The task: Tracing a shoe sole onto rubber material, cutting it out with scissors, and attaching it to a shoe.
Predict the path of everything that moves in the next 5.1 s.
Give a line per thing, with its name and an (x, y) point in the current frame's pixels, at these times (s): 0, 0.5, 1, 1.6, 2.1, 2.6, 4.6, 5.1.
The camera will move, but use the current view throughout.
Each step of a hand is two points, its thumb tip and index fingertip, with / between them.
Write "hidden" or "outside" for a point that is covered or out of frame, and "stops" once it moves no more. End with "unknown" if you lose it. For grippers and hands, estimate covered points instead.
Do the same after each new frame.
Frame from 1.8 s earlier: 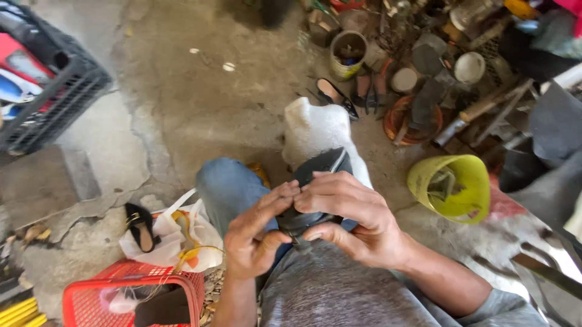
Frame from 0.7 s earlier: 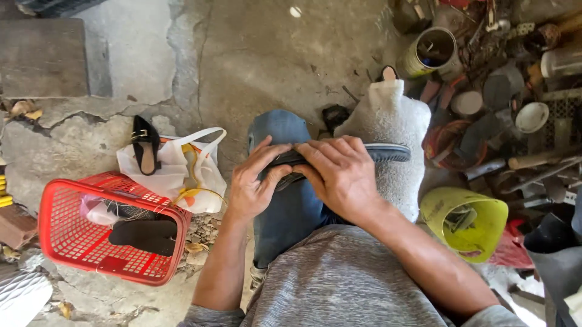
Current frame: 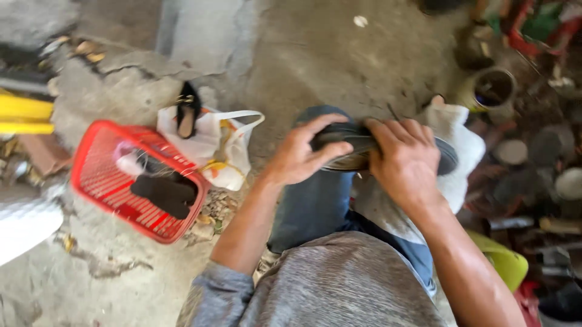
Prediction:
dark leather loafer with white sole stripe: (375, 148) (386, 153) (403, 145) (413, 159) (425, 184) (442, 202) (386, 93) (386, 93)
dark leather loafer with white sole stripe: outside outside outside outside outside outside hidden (456, 47)
left hand: (349, 153)/(346, 120) (338, 145)/(354, 129) (366, 172)/(372, 125) (376, 194)/(384, 158) (396, 226)/(408, 175) (417, 239)/(424, 195) (388, 110)/(386, 108) (369, 101)/(375, 101)
right hand: (373, 150)/(368, 124) (378, 158)/(373, 130) (427, 144)/(431, 127) (501, 187)/(498, 172) (455, 215)/(459, 193) (472, 226)/(467, 209) unknown

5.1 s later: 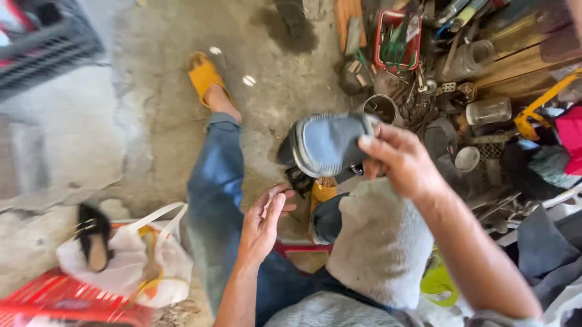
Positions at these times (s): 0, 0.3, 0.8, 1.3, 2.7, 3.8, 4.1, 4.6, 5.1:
dark leather loafer with white sole stripe: (335, 144) (308, 229) (340, 284) (406, 302) outside outside (448, 326) (417, 276) (417, 257)
left hand: (281, 198)/(288, 187) (277, 265)/(282, 229) (245, 310)/(304, 280) outside/(345, 285) outside outside outside/(372, 300) (368, 277)/(369, 246) (371, 263)/(373, 244)
right hand: (361, 140)/(363, 145) (354, 230)/(343, 224) outside/(361, 315) (421, 310)/(406, 281) outside outside outside/(395, 317) (387, 284)/(386, 246) (375, 268)/(379, 247)

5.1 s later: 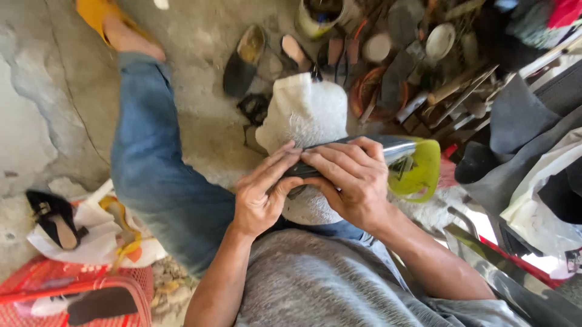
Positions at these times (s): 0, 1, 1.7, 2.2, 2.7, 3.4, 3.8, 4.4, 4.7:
dark leather loafer with white sole stripe: (341, 159) (334, 173) (329, 174) (328, 175) (331, 186) (297, 209) (327, 233) (319, 183) (322, 173)
left hand: (301, 178)/(300, 157) (310, 187)/(305, 156) (311, 177)/(305, 157) (312, 177)/(304, 160) (300, 193)/(287, 171) (280, 228)/(259, 184) (288, 223)/(301, 206) (343, 213)/(337, 161) (356, 186)/(344, 149)
right hand: (304, 182)/(304, 159) (317, 182)/(315, 162) (315, 177)/(313, 162) (325, 177)/(326, 160) (325, 190)/(328, 166) (356, 213)/(319, 175) (386, 220)/(342, 190) (377, 180)/(360, 154) (373, 171)/(357, 153)

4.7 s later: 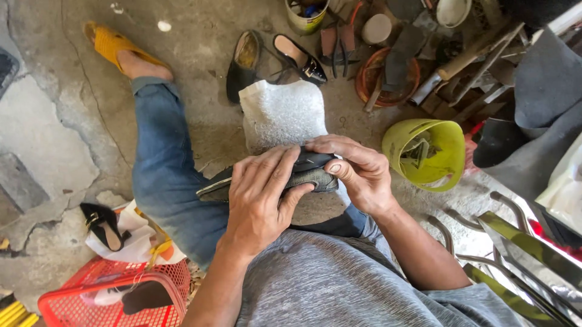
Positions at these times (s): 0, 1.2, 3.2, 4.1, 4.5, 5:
dark leather loafer with white sole stripe: (277, 175) (263, 190) (268, 190) (262, 189) (217, 194) (240, 261)
left hand: (313, 186)/(298, 150) (305, 183)/(294, 151) (237, 211)/(215, 179) (278, 183)/(271, 160) (211, 200)/(196, 188) (159, 254)/(193, 213)
right hand: (329, 168)/(316, 151) (310, 174)/(297, 154) (326, 180)/(318, 159) (280, 184)/(277, 166) (252, 222)/(246, 201) (242, 263)/(232, 259)

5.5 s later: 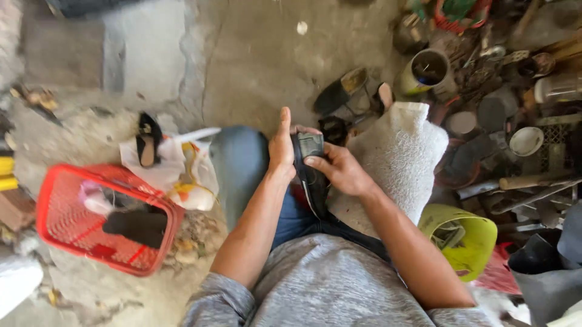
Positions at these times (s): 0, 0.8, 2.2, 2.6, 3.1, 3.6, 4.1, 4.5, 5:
dark leather loafer with white sole stripe: (311, 168) (321, 159) (346, 113) (356, 176) (350, 167) (348, 162) (354, 157) stops
left hand: (288, 109)/(318, 129) (294, 104)/(329, 123) (325, 124)/(333, 103) (338, 186)/(350, 160) (345, 172)/(351, 147) (347, 170)/(354, 149) (365, 164)/(371, 142) (362, 161)/(367, 145) (368, 170)/(374, 152)
right hand: (308, 157)/(306, 156) (315, 167)/(317, 161) (312, 166)/(319, 164) (347, 244)/(342, 231) (385, 177)/(396, 156) (375, 178)/(392, 161) (381, 167)/(389, 154) (381, 163)/(389, 153) (377, 168)/(375, 157)

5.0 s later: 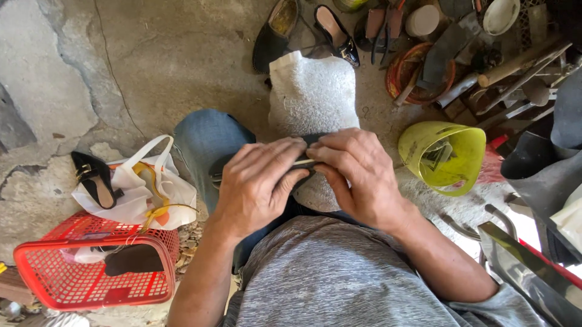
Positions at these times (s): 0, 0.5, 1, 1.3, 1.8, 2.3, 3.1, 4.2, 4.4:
dark leather loafer with white sole stripe: (291, 162) (287, 165) (286, 164) (292, 163) (303, 161) (295, 161) (248, 145) (302, 169) (305, 172)
left hand: (308, 171)/(308, 145) (300, 176)/(298, 145) (294, 170)/(290, 150) (304, 168)/(303, 146) (318, 158)/(319, 139) (330, 154)/(326, 137) (176, 139)/(190, 132) (269, 202)/(251, 149) (277, 216)/(258, 155)
right hand: (317, 166)/(311, 153) (316, 171)/(311, 156) (303, 167)/(299, 156) (329, 164)/(323, 148) (336, 159)/(330, 143) (336, 150)/(328, 142) (344, 193)/(333, 186) (330, 164)/(306, 157) (336, 164)/(309, 155)

